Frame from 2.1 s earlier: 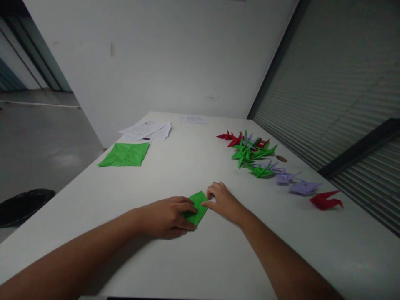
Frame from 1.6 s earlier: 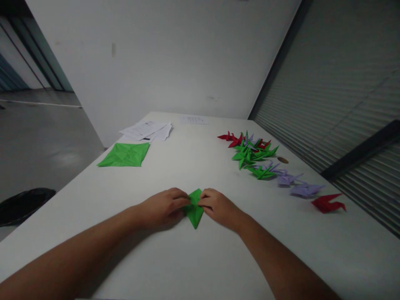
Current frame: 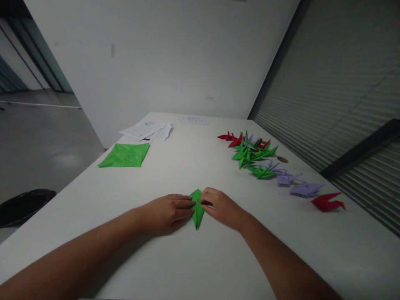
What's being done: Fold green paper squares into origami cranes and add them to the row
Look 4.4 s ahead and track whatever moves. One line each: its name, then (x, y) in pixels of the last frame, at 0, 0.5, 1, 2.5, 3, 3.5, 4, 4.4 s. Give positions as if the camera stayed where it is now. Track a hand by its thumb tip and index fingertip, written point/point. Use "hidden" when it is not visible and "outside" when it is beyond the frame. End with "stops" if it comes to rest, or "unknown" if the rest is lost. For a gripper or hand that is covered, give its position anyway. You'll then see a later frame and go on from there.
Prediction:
folded green origami paper: (198, 208) (197, 207) (197, 206) (193, 199) (189, 202) (190, 202) (195, 199) (192, 205)
left hand: (186, 222)/(199, 216) (184, 231)/(198, 221) (184, 231)/(197, 222) (191, 211)/(185, 194) (190, 202)/(185, 195) (191, 201)/(183, 195) (189, 200)/(185, 188) (188, 198)/(187, 195)
right hand: (202, 206)/(200, 208) (199, 225)/(196, 206) (200, 210)/(197, 204) (198, 197)/(205, 196) (194, 201)/(201, 198) (194, 203)/(198, 195) (196, 197)/(200, 197) (196, 202)/(197, 202)

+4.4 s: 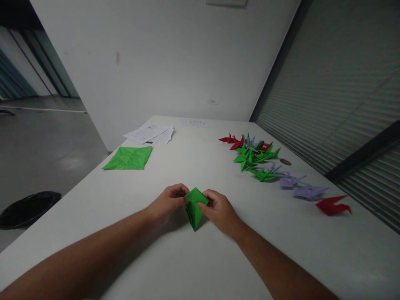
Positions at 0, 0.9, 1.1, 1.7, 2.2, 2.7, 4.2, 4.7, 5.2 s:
left hand: (191, 201)/(189, 198) (194, 206)/(191, 209) (194, 203)/(190, 206) (192, 199)/(185, 203) (186, 201)/(182, 193) (182, 203)/(188, 203) (185, 212)/(191, 207) (180, 209)/(192, 196) (179, 206)/(191, 192)
right hand: (198, 204)/(200, 205) (197, 201)/(202, 203) (201, 202)/(200, 201) (203, 204)/(205, 200) (205, 199)/(209, 194) (208, 205)/(202, 199) (207, 212)/(200, 209) (207, 208)/(195, 197) (210, 205)/(198, 196)

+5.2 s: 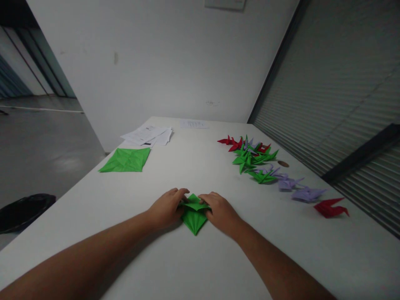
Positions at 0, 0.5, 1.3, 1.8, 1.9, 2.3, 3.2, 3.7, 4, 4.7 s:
left hand: (177, 209)/(189, 194) (178, 207)/(188, 195) (182, 204)/(187, 194) (181, 204)/(186, 196) (181, 205)/(186, 196) (179, 207)/(186, 197) (181, 208)/(186, 199) (182, 208)/(186, 202) (181, 208)/(187, 200) (182, 209)/(188, 203)
right hand: (209, 208)/(196, 199) (207, 208)/(198, 200) (202, 206)/(197, 200) (201, 205)/(197, 202) (201, 205)/(197, 202) (203, 205)/(198, 202) (201, 203)/(201, 196) (206, 203)/(202, 201) (208, 211)/(203, 212) (204, 216)/(204, 217)

